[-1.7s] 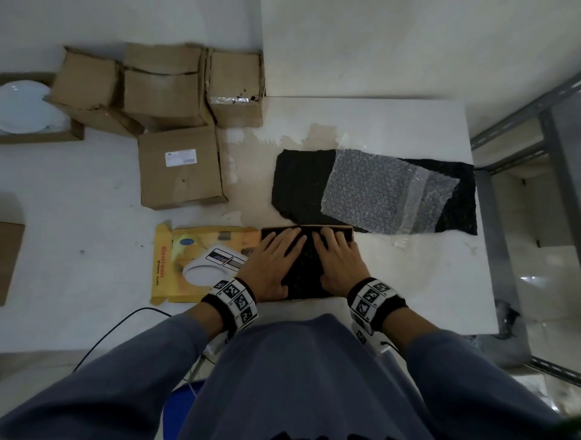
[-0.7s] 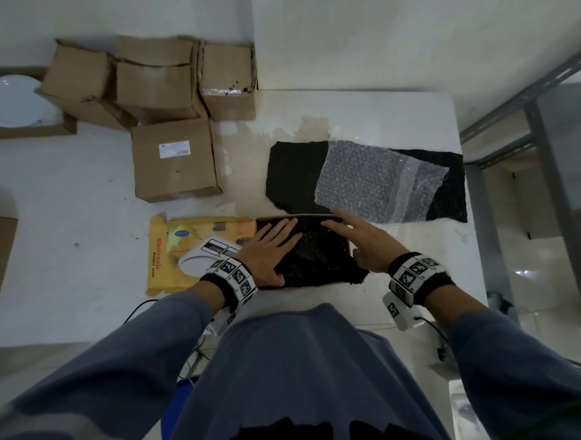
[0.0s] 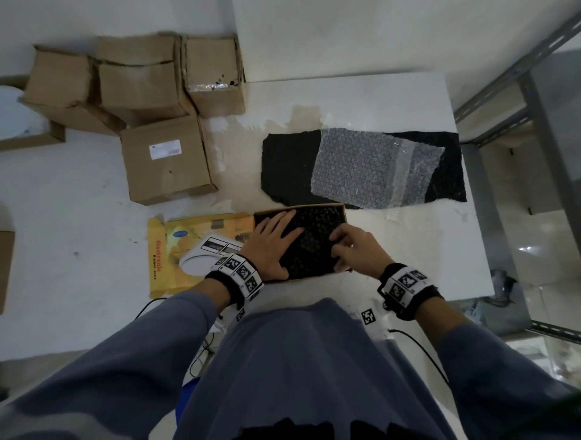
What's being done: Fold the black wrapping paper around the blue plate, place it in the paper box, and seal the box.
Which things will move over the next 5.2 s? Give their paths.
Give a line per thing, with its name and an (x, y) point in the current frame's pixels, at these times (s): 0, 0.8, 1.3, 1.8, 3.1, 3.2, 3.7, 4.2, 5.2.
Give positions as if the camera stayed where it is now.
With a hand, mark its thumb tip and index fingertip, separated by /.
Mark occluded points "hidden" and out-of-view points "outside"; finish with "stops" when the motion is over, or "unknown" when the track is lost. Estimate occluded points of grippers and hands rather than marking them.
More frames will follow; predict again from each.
cardboard box with yellow printed lid: (290, 245) (290, 245) (290, 245) (290, 245) (290, 245) (290, 245) (281, 244) (259, 249) (262, 256)
black wrapping paper bundle: (305, 243) (300, 247) (298, 246) (295, 244) (296, 248) (295, 248) (285, 264) stops
left hand: (286, 272)/(299, 228) (286, 272)/(299, 228) (283, 271)/(301, 230) (283, 277)/(300, 226) (293, 274)/(302, 232) (293, 275)/(302, 226) (215, 262)/(212, 283) (197, 283)/(201, 289) (221, 294)/(222, 278)
right hand: (336, 250)/(334, 243) (345, 273)/(337, 256) (336, 268)/(324, 231) (322, 261)/(315, 214) (316, 267)/(313, 210) (312, 267)/(314, 211) (329, 237)/(335, 219) (326, 231)/(320, 221) (258, 218)/(242, 216)

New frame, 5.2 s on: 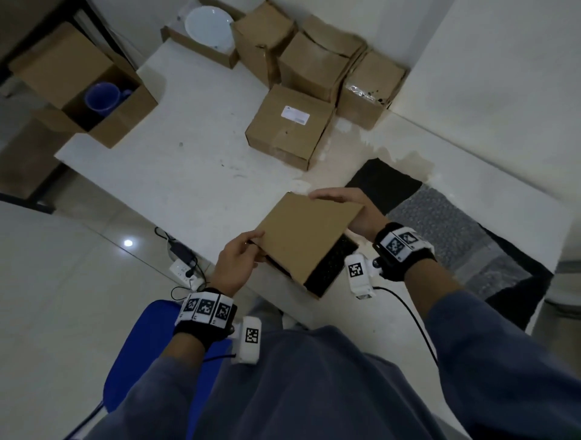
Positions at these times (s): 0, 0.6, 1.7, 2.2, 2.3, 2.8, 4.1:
cardboard box with yellow printed lid: (304, 241) (316, 252) (311, 250) (310, 249) (309, 249) (309, 249) (314, 242)
left hand: (255, 244)/(265, 233) (289, 276)/(310, 222) (306, 290)/(348, 239) (300, 294)/(350, 247) (300, 292)/(349, 247) (300, 291)/(348, 247) (312, 279)/(351, 241)
right hand: (327, 208)/(316, 198) (367, 267)/(357, 239) (365, 265)/(380, 252) (366, 259)/(369, 251) (365, 260)/(368, 251) (370, 253)/(365, 251) (369, 241)/(364, 236)

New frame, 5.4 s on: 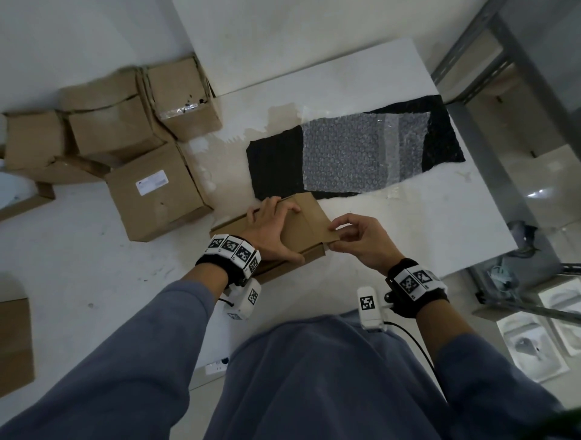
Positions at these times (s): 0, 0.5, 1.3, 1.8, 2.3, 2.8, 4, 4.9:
cardboard box with yellow printed lid: (274, 238) (283, 237) (283, 243) (284, 253) (284, 251) (281, 249) (286, 246) (281, 270)
left hand: (302, 260)/(297, 211) (303, 255)/(298, 203) (316, 270)/(306, 205) (300, 238)/(297, 194) (298, 206)/(284, 173) (286, 183)/(295, 179) (303, 190)/(308, 183) (264, 224)/(263, 211)
right hand: (331, 248)/(331, 232) (331, 241)/(335, 228) (338, 248)/(337, 239) (323, 243)/(333, 251) (322, 245)/(331, 248) (323, 244)/(334, 242) (323, 249)/(335, 236) (316, 237)/(321, 220)

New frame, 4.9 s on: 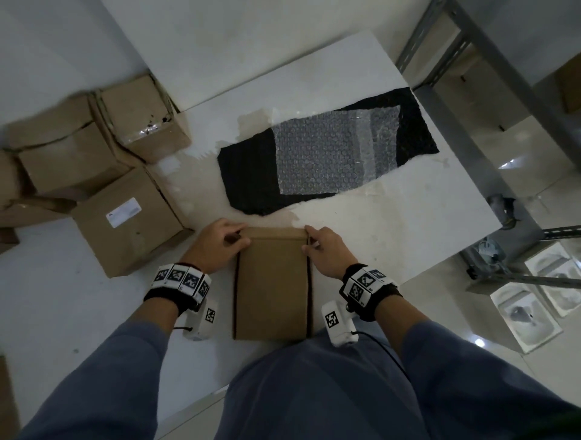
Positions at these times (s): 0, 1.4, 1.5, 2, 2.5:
cardboard box with yellow printed lid: (272, 284) (265, 301) (264, 301) (245, 289) (241, 288)
left hand: (248, 240)/(246, 225) (242, 277)/(232, 261) (241, 275)/(231, 257) (290, 304)/(230, 257) (280, 313)/(241, 251)
right hand: (304, 245)/(306, 226) (287, 251)/(293, 249) (287, 250)/(290, 243) (284, 242)/(281, 231) (285, 266)/(276, 225)

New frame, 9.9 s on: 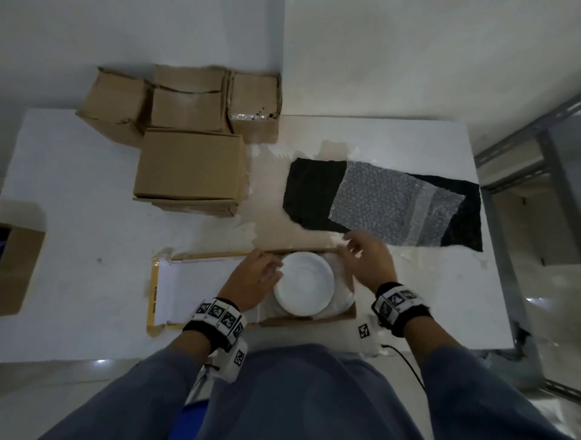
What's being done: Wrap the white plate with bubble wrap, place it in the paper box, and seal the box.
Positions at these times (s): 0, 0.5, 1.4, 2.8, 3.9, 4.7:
clear bubble wrap sheet: (393, 204) (393, 205) (299, 220) (306, 279) (305, 284) (304, 285)
left hand: (281, 275)/(282, 266) (270, 264)/(277, 261) (259, 212)/(262, 217) (282, 320)/(286, 268) (289, 309)/(285, 252) (299, 313)/(288, 263)
right hand: (339, 247)/(343, 240) (371, 232)/(367, 232) (339, 228)/(337, 213) (325, 312)/(325, 259) (315, 313)/(326, 250) (305, 310)/(326, 250)

